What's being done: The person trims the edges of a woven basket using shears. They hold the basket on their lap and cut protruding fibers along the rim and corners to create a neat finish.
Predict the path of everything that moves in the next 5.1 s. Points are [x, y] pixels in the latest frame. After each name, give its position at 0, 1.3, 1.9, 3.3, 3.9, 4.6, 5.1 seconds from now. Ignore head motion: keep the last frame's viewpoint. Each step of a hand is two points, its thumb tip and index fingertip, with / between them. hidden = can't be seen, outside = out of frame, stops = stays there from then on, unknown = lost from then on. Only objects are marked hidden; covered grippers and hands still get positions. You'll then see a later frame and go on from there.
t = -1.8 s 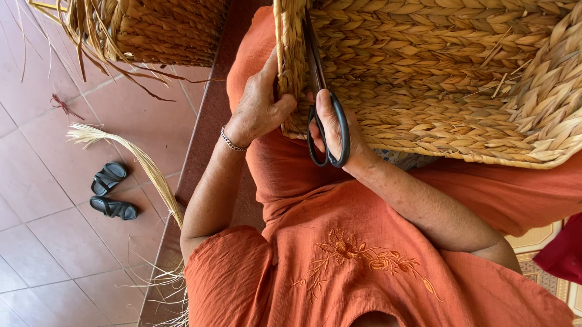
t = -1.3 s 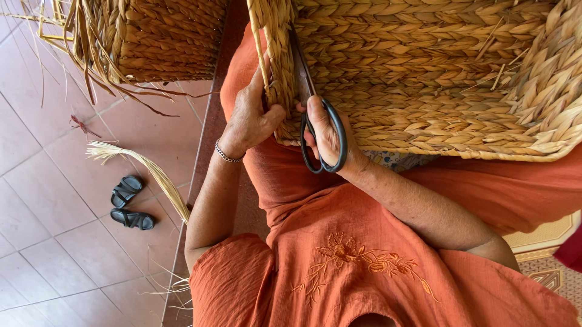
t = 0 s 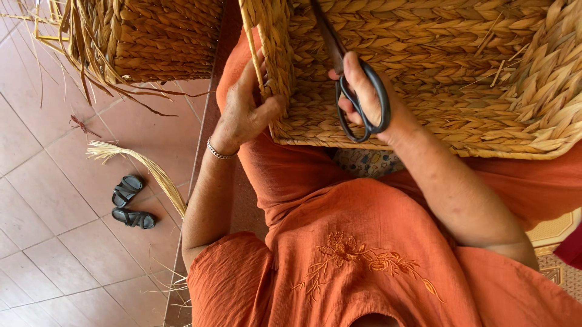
rectangular woven basket: [418, 68] [418, 64] [414, 60] [419, 46] stops
black-handled metal shears: [347, 73] [360, 66] [365, 62] [312, 42] [307, 51] [298, 59] [300, 48]
left hand: [275, 97]/[263, 43] [277, 90]/[259, 37] [272, 88]/[252, 37] outside outside outside outside
right hand: [351, 60]/[330, 84] [365, 57]/[345, 72] [365, 61]/[352, 78] [310, 44]/[312, 67] [301, 53]/[305, 77] [296, 59]/[292, 76] [297, 47]/[290, 59]

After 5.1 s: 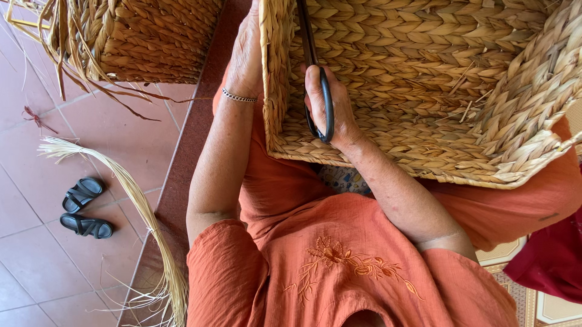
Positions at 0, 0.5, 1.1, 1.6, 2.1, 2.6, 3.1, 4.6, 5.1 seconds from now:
black-handled metal shears: [314, 71] [312, 76] [311, 76] [311, 73] [319, 73] [319, 79] [319, 81] [315, 76] [331, 73]
left hand: [255, 2]/outside [259, 4]/[286, 3] [255, 4]/outside [254, 1]/[282, 2] [278, 14]/outside [258, 3]/outside [255, 5]/outside [253, 1]/outside [318, 40]/[320, 20]
right hand: [315, 69]/[302, 79] [314, 74]/[297, 78] [320, 71]/[293, 83] [321, 67]/[292, 79] [333, 65]/[298, 80] [312, 82]/[311, 86] [312, 83]/[313, 87] [311, 78]/[306, 90] [325, 82]/[328, 86]

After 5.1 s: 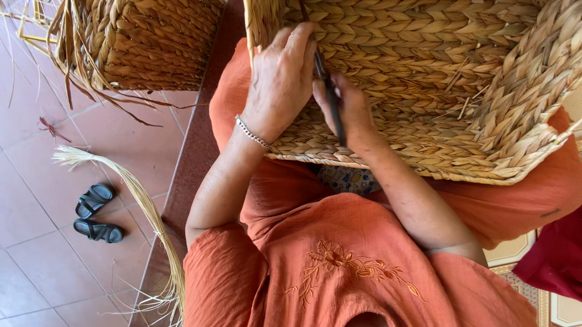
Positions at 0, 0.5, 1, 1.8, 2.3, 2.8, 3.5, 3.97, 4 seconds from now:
rectangular woven basket: [414, 77] [400, 67] [395, 51] [405, 48] [407, 49] [409, 51] [410, 50] [402, 63] [402, 63]
black-handled metal shears: [325, 77] [382, 77] [321, 54] [305, 43] [305, 47] [303, 48] [339, 63] stops
left hand: [311, 45]/[312, 25] outside [293, 1]/outside outside outside outside [334, 31]/[332, 26] outside outside
right hand: [319, 86]/[323, 90] [379, 81]/[374, 72] [320, 22]/[313, 70] [298, 17]/[298, 61] [300, 12]/[294, 62] [302, 19]/[294, 65] [335, 51]/[333, 71] [328, 80]/[340, 41] [326, 81]/[338, 42]

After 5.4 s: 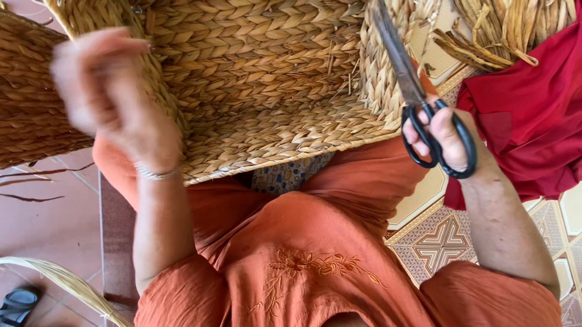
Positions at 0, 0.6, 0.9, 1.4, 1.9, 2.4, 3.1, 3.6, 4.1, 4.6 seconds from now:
rectangular woven basket: [255, 73] [228, 76] [230, 72] [231, 67] [228, 68] [232, 69] [234, 76] [258, 78] [251, 84] [259, 86]
black-handled metal shears: [418, 100] [503, 79] [504, 34] outside [514, 45] [472, 110] [455, 111] [463, 125] [452, 132] [440, 143]
left hand: [132, 57]/[136, 45] outside outside outside outside [376, 13]/[379, 9] [381, 11]/[378, 7] [330, 63]/[335, 67] [312, 85]/[316, 77] [312, 103]/[316, 95]
right hand: [445, 116]/[416, 116] [533, 95]/[487, 66] [501, 56]/[491, 22] [457, 27]/outside [509, 61]/[502, 22] [499, 119]/[463, 100] [482, 124]/[444, 122] [489, 140]/[452, 125] [467, 147]/[440, 126] [447, 157]/[430, 128]

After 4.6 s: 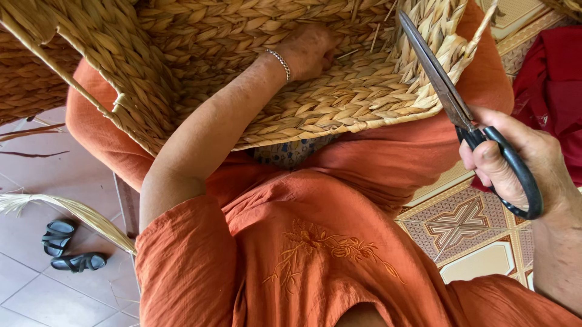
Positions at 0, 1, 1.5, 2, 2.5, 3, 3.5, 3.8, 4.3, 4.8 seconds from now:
rectangular woven basket: [259, 45] [255, 47] [255, 47] [260, 51] [260, 51] [259, 50] [250, 44] stops
black-handled metal shears: [473, 132] [387, 98] [374, 93] [393, 101] [434, 96] [440, 105] [474, 112] [481, 125] [476, 139] [480, 151]
left hand: [324, 66]/[329, 56] [313, 66]/[322, 59] [318, 65]/[324, 58] [310, 58]/[319, 48] [312, 37]/[311, 40] [319, 69]/[315, 64] [337, 60]/[336, 56] [373, 98]/[370, 92] [367, 91]/[363, 91] [371, 83]/[377, 80]
right hand: [477, 153]/[464, 110] [381, 130]/[405, 85] [382, 117]/[391, 84] [400, 122]/[407, 84] [420, 133]/[447, 71] [430, 141]/[457, 82] [459, 151]/[491, 90] [467, 166]/[497, 107] [467, 175]/[489, 118] [474, 193]/[495, 132]

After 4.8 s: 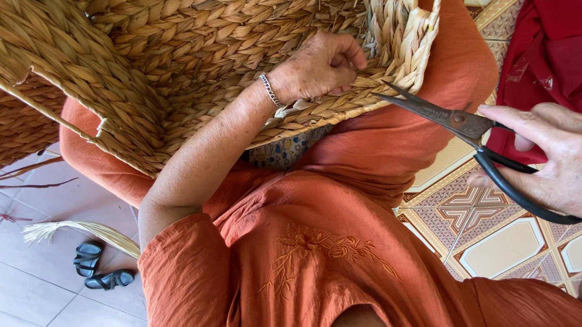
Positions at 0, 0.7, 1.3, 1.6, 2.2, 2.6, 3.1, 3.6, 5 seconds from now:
rectangular woven basket: [218, 56] [221, 54] [217, 55] [220, 58] [228, 60] [240, 63] [231, 66] [233, 65] [246, 81]
black-handled metal shears: [475, 131] [426, 117] [450, 105] [450, 137] [439, 138] [458, 127] [450, 140] [450, 150] [478, 103]
left hand: [350, 75]/[357, 70] [359, 87]/[353, 81] [311, 65]/[318, 57] [337, 94]/[334, 90] [341, 78]/[340, 73] [327, 112]/[325, 98] [337, 121]/[333, 107] [332, 114]/[332, 109] [185, 178]/[175, 177]
right hand: [474, 176]/[488, 109] [422, 161]/[439, 97] [446, 152]/[464, 94] [447, 177]/[457, 119] [441, 175]/[445, 122] [454, 165]/[465, 110] [451, 177]/[456, 119] [454, 188]/[453, 126] [440, 144]/[446, 105]

